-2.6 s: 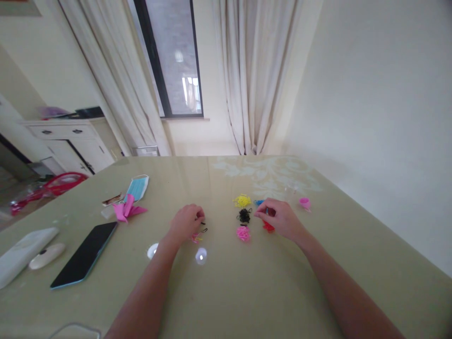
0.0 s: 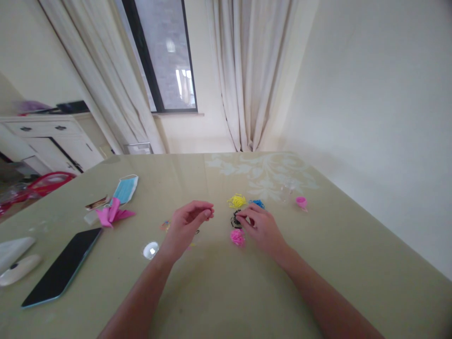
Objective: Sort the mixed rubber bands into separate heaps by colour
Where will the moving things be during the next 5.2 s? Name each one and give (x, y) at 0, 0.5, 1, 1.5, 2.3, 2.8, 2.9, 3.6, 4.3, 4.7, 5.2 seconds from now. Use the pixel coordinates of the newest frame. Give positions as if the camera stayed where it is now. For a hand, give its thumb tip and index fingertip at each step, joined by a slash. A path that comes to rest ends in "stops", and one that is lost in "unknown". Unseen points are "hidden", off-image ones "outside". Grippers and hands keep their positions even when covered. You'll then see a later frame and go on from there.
black rubber band: hidden (227, 227) (230, 225) (228, 225) (232, 223) (231, 225) (232, 225) (239, 221) hidden hidden hidden
red rubber band: hidden hidden hidden hidden hidden hidden hidden hidden (199, 205) (226, 224) (228, 223)
left hand: (212, 211)/(212, 209) (227, 223)/(225, 223) (223, 228)/(230, 228) (223, 232)/(228, 232) (231, 222)/(231, 227) (231, 221)/(229, 226) (231, 221)/(229, 226) (185, 217)/(184, 221) (202, 204)/(200, 206) (226, 222)/(224, 223) (228, 222)/(227, 223)
right hand: (238, 217)/(235, 220) (227, 229)/(229, 231) (243, 213)/(241, 215) (241, 224)/(239, 227) (232, 226)/(231, 226) (231, 225)/(234, 228) (231, 223)/(235, 229) (242, 220)/(240, 221) (241, 216)/(239, 218) (229, 228)/(228, 226) (231, 227)/(229, 228)

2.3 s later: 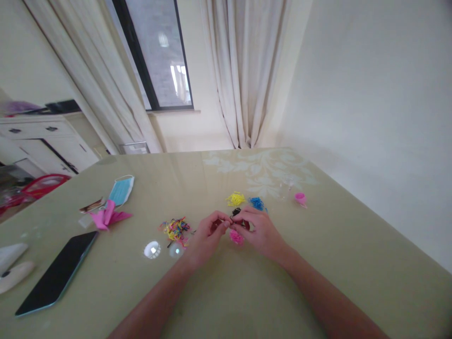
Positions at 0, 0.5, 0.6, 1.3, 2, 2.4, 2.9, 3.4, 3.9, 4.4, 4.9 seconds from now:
red rubber band: hidden hidden hidden hidden (197, 204) (225, 223) (227, 222) (235, 219) (266, 217) hidden hidden
red rubber band: hidden hidden hidden hidden hidden hidden hidden hidden hidden (198, 206) (229, 231)
left hand: (230, 221)/(230, 225) (230, 219)/(229, 225) (230, 219)/(228, 224) (184, 217)/(183, 220) (200, 203)/(198, 205) (225, 221)/(223, 222) (226, 221)/(226, 222) (191, 212)/(195, 210) (183, 214)/(184, 217) (199, 204)/(197, 205) (228, 229)/(225, 230)
right hand: (231, 225)/(230, 225) (230, 223)/(234, 226) (230, 222)/(235, 227) (241, 218)/(239, 218) (241, 214)/(239, 216) (229, 227)/(228, 225) (231, 226)/(229, 227) (241, 217)/(239, 222) (267, 216)/(271, 223) (266, 218)/(275, 225) (229, 234)/(231, 234)

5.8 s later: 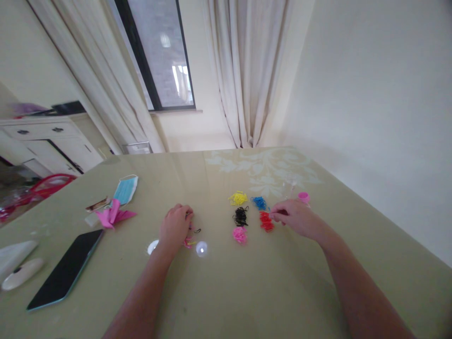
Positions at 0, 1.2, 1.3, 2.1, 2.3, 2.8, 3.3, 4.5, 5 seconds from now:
black rubber band: hidden (193, 206) (193, 206) (232, 227) (232, 225) (245, 212) (243, 219) hidden hidden
left hand: (189, 212)/(191, 216) (193, 203)/(193, 205) (193, 202)/(193, 205) (230, 225)/(229, 224) (230, 226)/(229, 223) (199, 216)/(199, 216) (204, 215)/(206, 218) (229, 222)/(229, 221) (221, 216)/(223, 217)
right hand: (271, 214)/(273, 222) (266, 209)/(263, 213) (266, 209)/(263, 214) (234, 229)/(233, 233) (237, 227)/(233, 232) (250, 215)/(244, 216) (246, 220)/(243, 222) (230, 226)/(230, 223) (238, 221)/(234, 225)

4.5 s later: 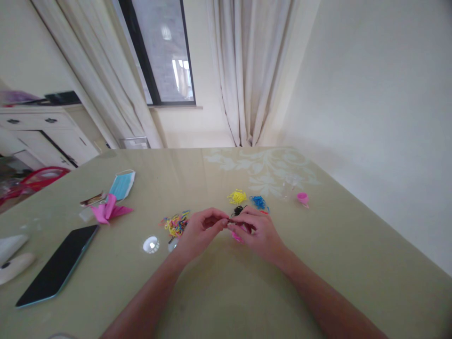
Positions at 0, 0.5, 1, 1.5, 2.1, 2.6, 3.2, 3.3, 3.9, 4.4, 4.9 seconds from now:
black rubber band: (229, 221) (232, 222) (242, 209) (239, 213) hidden hidden hidden hidden hidden hidden hidden
yellow rubber band: hidden hidden hidden hidden hidden hidden (230, 225) (233, 222) (247, 193) hidden hidden
blue rubber band: hidden hidden hidden hidden hidden hidden hidden hidden hidden (216, 206) (229, 222)
left hand: (228, 221)/(228, 220) (220, 215)/(222, 216) (183, 212)/(186, 215) (186, 205)/(189, 207) (190, 206)/(193, 208) (197, 207)/(198, 207) (231, 226)/(229, 217) (226, 221)/(224, 212) (190, 213)/(196, 215) (212, 207)/(215, 207) (227, 224)/(224, 220)
right hand: (229, 225)/(229, 222) (238, 220)/(233, 224) (246, 211)/(240, 210) (242, 212)/(239, 212) (242, 213)/(237, 211) (240, 214)/(236, 212) (236, 222)/(234, 225) (239, 221)/(236, 224) (250, 192)/(248, 194) (245, 192)/(240, 191) (231, 223)/(228, 222)

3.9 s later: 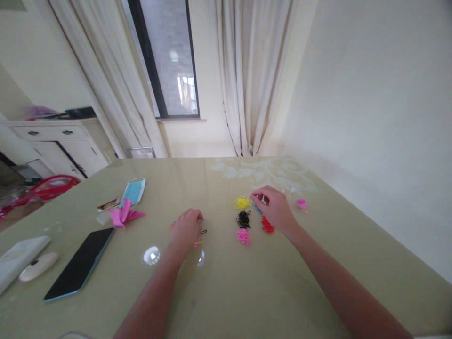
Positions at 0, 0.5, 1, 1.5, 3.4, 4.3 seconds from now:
blue rubber band: hidden (221, 211) (234, 225) (258, 202) hidden hidden
left hand: (197, 218)/(201, 221) (218, 212)/(220, 212) (233, 226)/(230, 223) (205, 218)/(204, 223) (227, 245)/(241, 240) (203, 227)/(204, 228)
right hand: (253, 197)/(251, 199) (247, 198)/(243, 197) (236, 225)/(233, 224) (264, 203)/(261, 202) (267, 199)/(263, 201) (265, 206)/(261, 206)

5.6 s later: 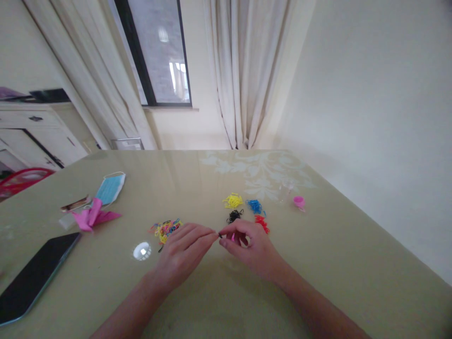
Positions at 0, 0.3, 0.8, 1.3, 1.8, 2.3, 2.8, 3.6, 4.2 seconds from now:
black rubber band: (219, 235) (220, 233) (220, 225) (230, 214) (237, 212) hidden hidden hidden hidden
left hand: (210, 242)/(219, 238) (211, 239)/(220, 236) (209, 222)/(213, 225) (184, 215)/(184, 213) (182, 215)/(189, 215) (188, 214)/(193, 213) (214, 226)/(210, 219) (219, 232)/(217, 227) (219, 233)/(217, 228)
right hand: (221, 239)/(218, 236) (222, 237)/(221, 240) (227, 229)/(223, 231) (235, 218)/(232, 217) (238, 212)/(234, 212) (243, 208)/(239, 209) (224, 227)/(222, 223) (223, 230)/(221, 231) (224, 230)/(220, 231)

